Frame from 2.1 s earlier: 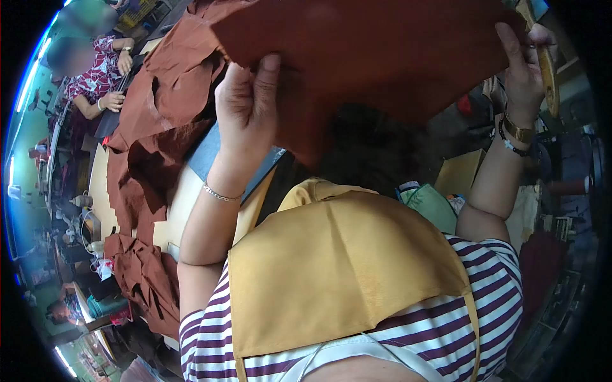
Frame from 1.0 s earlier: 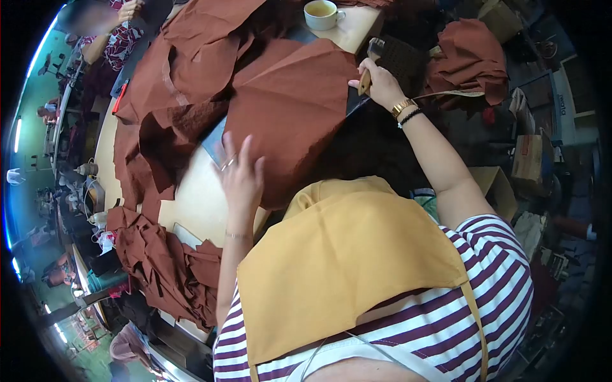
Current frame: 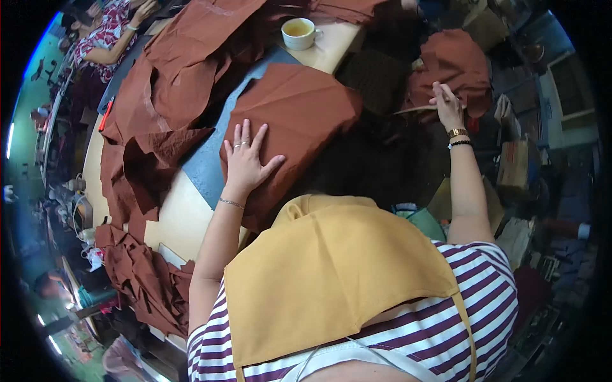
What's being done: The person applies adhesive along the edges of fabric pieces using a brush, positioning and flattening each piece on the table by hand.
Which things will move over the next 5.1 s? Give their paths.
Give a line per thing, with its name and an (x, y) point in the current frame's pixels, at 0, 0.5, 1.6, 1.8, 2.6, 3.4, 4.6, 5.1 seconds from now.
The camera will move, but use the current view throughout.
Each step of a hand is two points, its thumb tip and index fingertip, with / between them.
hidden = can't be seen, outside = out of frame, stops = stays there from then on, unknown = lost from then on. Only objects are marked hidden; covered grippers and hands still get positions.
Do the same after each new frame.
wooden-handled glue brush: (443, 94) (314, 10) (378, 81) (374, 116) (357, 130) (346, 144) (318, 168) (292, 190)
left hand: (282, 159)/(263, 126) (282, 160)/(261, 127) (274, 162)/(255, 125) (270, 166)/(251, 129) (268, 142)/(260, 103) (264, 175)/(250, 141) unknown
right hand: (436, 84)/(434, 87) (303, 18)/(308, 12) (370, 83)/(369, 79) (366, 118)/(367, 111) (351, 135)/(349, 129) (343, 149)/(342, 143) (312, 171)/(311, 166) (291, 195)/(288, 189)

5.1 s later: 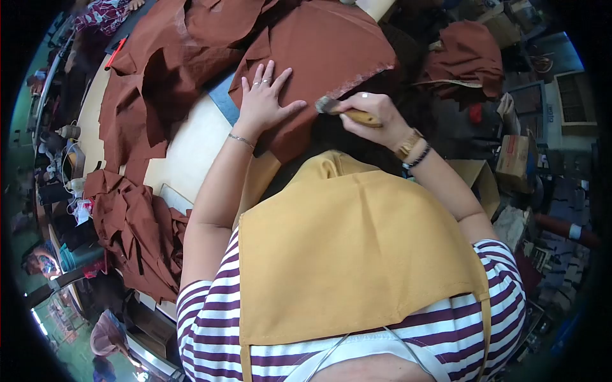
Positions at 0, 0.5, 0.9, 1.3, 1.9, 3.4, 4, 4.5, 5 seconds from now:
wooden-handled glue brush: (348, 112) (375, 53) outside outside outside (334, 117) (468, 86) (472, 88) (444, 68)
rust-brown fabric piece: hidden (310, 68) (310, 68) (310, 68) (315, 63) (323, 61) (318, 27) outside outside
right hand: (346, 117)/(344, 110) (390, 51)/(381, 50) outside outside outside (339, 126)/(332, 117) (471, 89)/(468, 83) (476, 91)/(474, 85) (446, 69)/(443, 65)

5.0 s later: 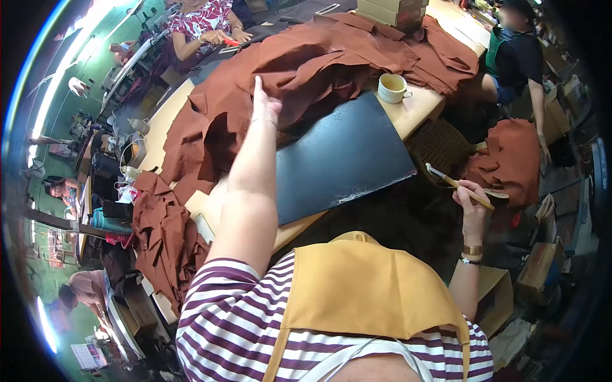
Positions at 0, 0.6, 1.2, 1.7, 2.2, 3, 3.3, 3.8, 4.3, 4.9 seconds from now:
wooden-handled glue brush: (459, 186) (462, 178) (455, 180) (433, 162) (393, 152) (390, 140) (320, 168) (437, 143) (460, 156) (568, 193)
rust-brown fabric piece: (301, 72) (263, 59) (283, 72) stops
rust-brown fabric piece: hidden hidden hidden hidden (166, 245) (208, 232) (256, 200) (338, 159) (361, 159) (477, 153)
left hand: (257, 76)/(265, 77) (220, 23)/(227, 22) (277, 83)/(283, 85) (259, 183)/(258, 170) (166, 231)/(160, 229) (218, 181)/(215, 165) (247, 144)/(249, 120) (316, 167)/(304, 142) (344, 121)/(346, 113) (402, 135)/(395, 127)
right hand: (460, 188)/(460, 182) (463, 179)/(462, 174) (457, 180)/(456, 175) (437, 165)/(436, 157) (397, 154)/(395, 146) (386, 147)/(382, 143) (299, 196)/(311, 172) (415, 148)/(428, 141) (446, 161)/(451, 156) (558, 183)/(564, 180)

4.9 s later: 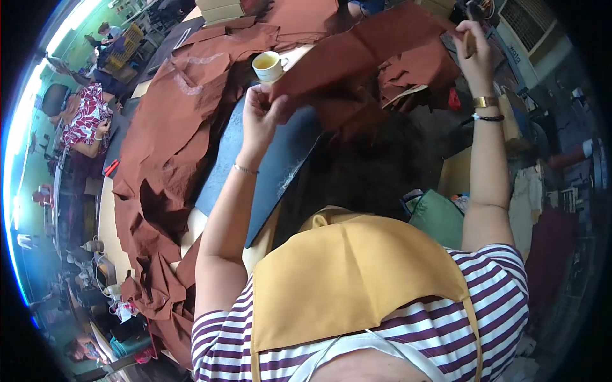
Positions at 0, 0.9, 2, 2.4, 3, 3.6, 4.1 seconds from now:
wooden-handled glue brush: (471, 33) (435, 63) (358, 56) (316, 25) (274, 42) (296, 57) (337, 118)
rust-brown fabric piece: (359, 62) (291, 164) (285, 154) (285, 150) (276, 151) (277, 158) (273, 163)
left hand: (286, 96)/(277, 94) (214, 223)/(206, 219) (237, 170)/(222, 155) (282, 164)/(257, 146) (288, 168)/(262, 151) (285, 167)/(255, 147) (278, 161)/(250, 139)
right hand: (454, 33)/(458, 26) (411, 68)/(420, 59) (348, 67)/(353, 59) (307, 18)/(304, 22) (268, 41)/(274, 43) (291, 62)/(289, 61) (334, 122)/(332, 116)

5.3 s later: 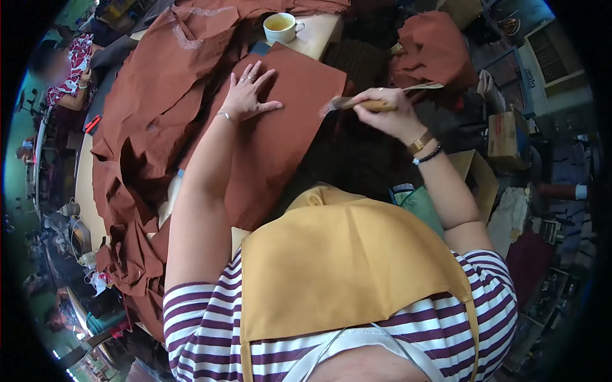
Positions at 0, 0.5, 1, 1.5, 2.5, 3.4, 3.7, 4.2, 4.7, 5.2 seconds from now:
wooden-handled glue brush: (361, 104) (363, 105) (332, 131) (319, 146) (296, 170) (286, 185) (356, 122) (413, 91) (384, 92) (359, 78)
rust-brown fabric piece: (268, 129) (265, 120) hidden hidden hidden (287, 111) (291, 106) (119, 41) (165, 85) (160, 85)
left hand: (279, 107)/(271, 71) (260, 172)/(237, 142) unknown
right hand: (358, 113)/(354, 105) (361, 108)/(358, 102) (331, 136)/(329, 129) (314, 152)/(311, 144) (295, 176)/(288, 170) (290, 191)/(281, 188) (354, 125)/(350, 119) (410, 91)/(406, 83) (382, 94)/(377, 86) (357, 83)/(349, 75)

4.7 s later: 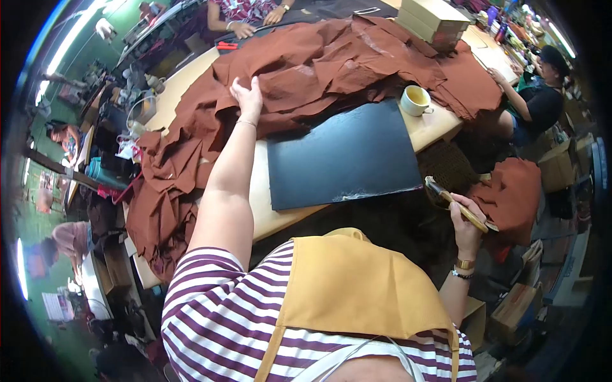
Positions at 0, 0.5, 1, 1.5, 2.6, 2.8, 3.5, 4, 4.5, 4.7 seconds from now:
wooden-handled glue brush: (456, 203) (448, 181) (452, 178) (469, 252) (354, 151) (355, 160) (353, 164) (374, 146) (368, 206) (458, 157)
rust-brown fabric piece: (306, 72) (303, 68) (303, 68) (347, 65) (306, 65) stops
rust-brown fabric piece: hidden hidden hidden hidden (168, 170) (170, 169) (291, 150) (281, 180) (214, 227) (285, 143)
left hand: (256, 77)/(235, 78) (234, 184)/(226, 176) (250, 69)/(244, 62) (328, 36)/(317, 30) (171, 188)/(154, 186) (155, 176)/(149, 181) (320, 192)/(320, 186) (235, 202)/(237, 191) (70, 188)/(60, 184) (185, 80)/(162, 66)
right hand: (454, 204)/(455, 196) (444, 183)/(443, 174) (440, 175)/(441, 176) (456, 248)/(462, 250) (341, 164)/(343, 158) (341, 171)/(344, 164) (343, 186)/(346, 174) (366, 159)/(368, 149) (340, 222)/(346, 210) (430, 165)/(446, 156)

